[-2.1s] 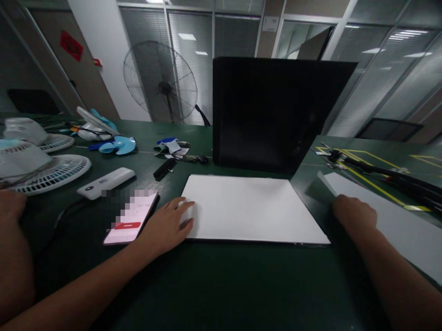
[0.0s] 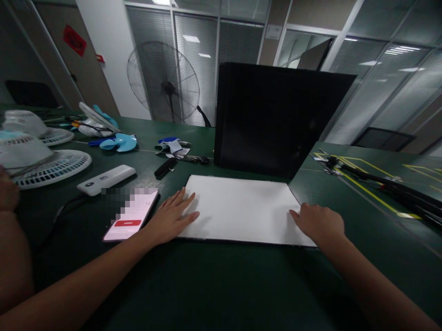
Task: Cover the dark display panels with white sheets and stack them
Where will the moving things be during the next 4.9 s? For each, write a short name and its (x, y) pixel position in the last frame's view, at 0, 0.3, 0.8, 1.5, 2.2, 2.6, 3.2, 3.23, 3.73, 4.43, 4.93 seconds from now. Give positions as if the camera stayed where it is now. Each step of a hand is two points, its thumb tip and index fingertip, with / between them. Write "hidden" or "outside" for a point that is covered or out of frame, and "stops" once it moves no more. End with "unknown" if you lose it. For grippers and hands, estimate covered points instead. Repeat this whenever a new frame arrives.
dark display panel: (240, 212) (240, 212) (240, 212) (240, 212) (240, 212) (240, 212) (244, 207) (244, 206) (323, 278) (402, 283) (370, 288)
translucent white sheet: (240, 211) (241, 210) (241, 210) (243, 210) (245, 207) (244, 202) (243, 202) (244, 203) (329, 267) (417, 259) (430, 245)
left hand: (197, 213)/(194, 194) (199, 244)/(203, 206) unknown
right hand: (293, 211)/(304, 218) (294, 208)/(304, 214) (291, 206)/(300, 214) (254, 256)/(241, 219) (258, 251)/(249, 243) (263, 243)/(252, 236) (255, 236)/(249, 233) (255, 235)/(249, 232) outside/(321, 321) (387, 275)/(376, 260) (383, 234)/(373, 232)

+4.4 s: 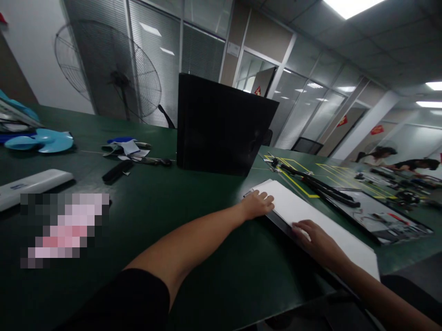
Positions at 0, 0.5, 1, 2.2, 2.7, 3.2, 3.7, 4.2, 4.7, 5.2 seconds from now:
dark display panel: (304, 237) (284, 244) (210, 222) (201, 218) stops
translucent white sheet: (311, 221) (317, 211) hidden (210, 217) (210, 217) (210, 217) hidden hidden hidden hidden
translucent white sheet: hidden hidden hidden (308, 214) (307, 211) (234, 220) (215, 218) (209, 217) (207, 215) (205, 214)
left hand: (268, 206)/(270, 205) (224, 235)/(239, 232) (135, 255)/(168, 236) (144, 251)/(154, 238) (145, 251)/(151, 238) (146, 254)/(149, 240) (145, 250)/(157, 234) (146, 248)/(159, 218) (147, 248)/(160, 216) (148, 246)/(156, 219)
right hand: (295, 234)/(291, 226) (297, 209)/(294, 210) unknown

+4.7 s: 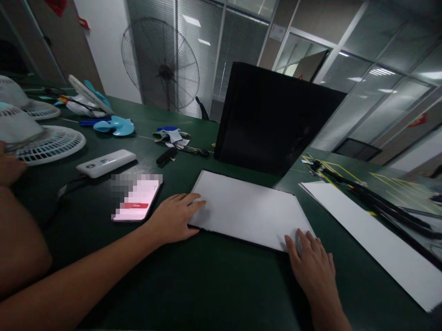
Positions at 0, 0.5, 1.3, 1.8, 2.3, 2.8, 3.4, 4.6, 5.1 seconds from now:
opaque white sheet: (369, 234) (369, 234) (379, 238) (346, 238) (266, 211) (251, 210) stops
translucent white sheet: hidden hidden (375, 235) (375, 235) (375, 235) (375, 235) (375, 235) (357, 227) (267, 213)
left hand: (196, 229)/(206, 203) (197, 228)/(202, 205) (197, 227)/(203, 205) (196, 228)/(202, 206) (197, 228)/(199, 184) (196, 229)/(204, 203) (197, 228)/(202, 202) (196, 228)/(204, 192) (195, 228)/(202, 183)
right hand: (289, 242)/(300, 233) (289, 240)/(298, 230) (362, 246)/(365, 247) (346, 271)/(339, 261) (298, 253)/(284, 238) (291, 254)/(279, 240) (299, 249)/(303, 240) (348, 247)/(346, 242) (300, 257)/(280, 244)

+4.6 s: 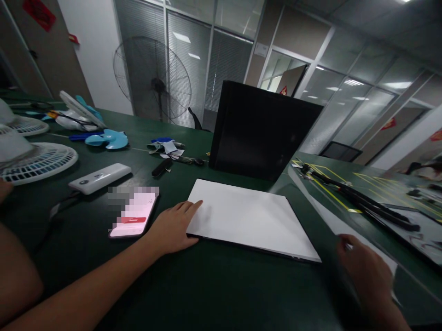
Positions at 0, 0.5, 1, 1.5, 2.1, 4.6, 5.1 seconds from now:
dark display panel: (247, 220) (247, 220) (247, 220) (247, 220) (247, 220) (291, 248) (241, 204)
translucent white sheet: (342, 225) (262, 218) (249, 218) (246, 216) (243, 214) hidden (296, 227)
left hand: (196, 238)/(201, 202) (194, 238)/(200, 193) (195, 238)/(201, 214) (196, 237)/(199, 211) (196, 237)/(200, 210) (225, 244)/(237, 231) (197, 222)/(222, 202)
right hand: (337, 245)/(336, 241) (295, 258)/(276, 248) (292, 253)/(281, 241) (298, 250)/(296, 237) (295, 252)/(291, 238) unknown

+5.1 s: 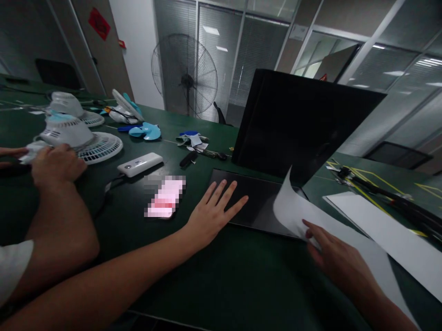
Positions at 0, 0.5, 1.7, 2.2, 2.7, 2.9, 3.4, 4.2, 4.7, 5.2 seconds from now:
translucent white sheet: hidden hidden hidden hidden hidden (353, 212) (353, 212) (353, 212) (353, 212) (414, 246)
opaque white sheet: (387, 230) (387, 230) hidden hidden (346, 168) (294, 200) (280, 208) (263, 202) (267, 204) (267, 204)
translucent white sheet: (331, 239) (278, 209) (272, 206) (271, 206) (268, 206) (268, 206) (268, 206) hidden hidden hidden
left hand: (220, 216)/(247, 199) (222, 222)/(225, 211) (231, 223)/(222, 208) (232, 223)/(222, 203) (233, 222)/(221, 201) (233, 222)/(218, 200) (233, 222)/(223, 191) (234, 220)/(224, 197) stops
right hand: (311, 247)/(302, 229) (272, 230)/(261, 222) unknown

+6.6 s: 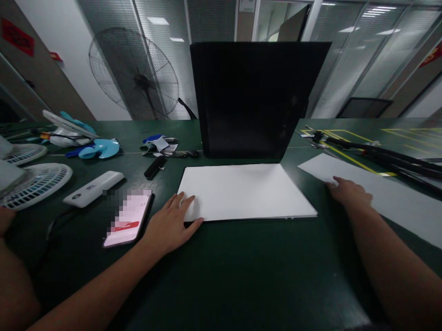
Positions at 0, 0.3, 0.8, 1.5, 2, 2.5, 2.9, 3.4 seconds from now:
translucent white sheet: (376, 190) (382, 198) (284, 199) (249, 196) (239, 191) (239, 191) (239, 190) (239, 186)
left hand: (202, 217)/(193, 197) (202, 217)/(192, 198) (198, 210)/(186, 186) (192, 210)/(189, 198) (198, 212)/(195, 197) (202, 215)/(194, 197) (203, 220)/(195, 197) (201, 219)/(204, 198)
right hand: (325, 182)/(333, 179) (332, 177)/(334, 181) (242, 224)/(239, 218) (290, 183)/(296, 179) (282, 185)/(285, 176) (259, 220)/(248, 200) (261, 220)/(253, 218) (264, 218)/(254, 214)

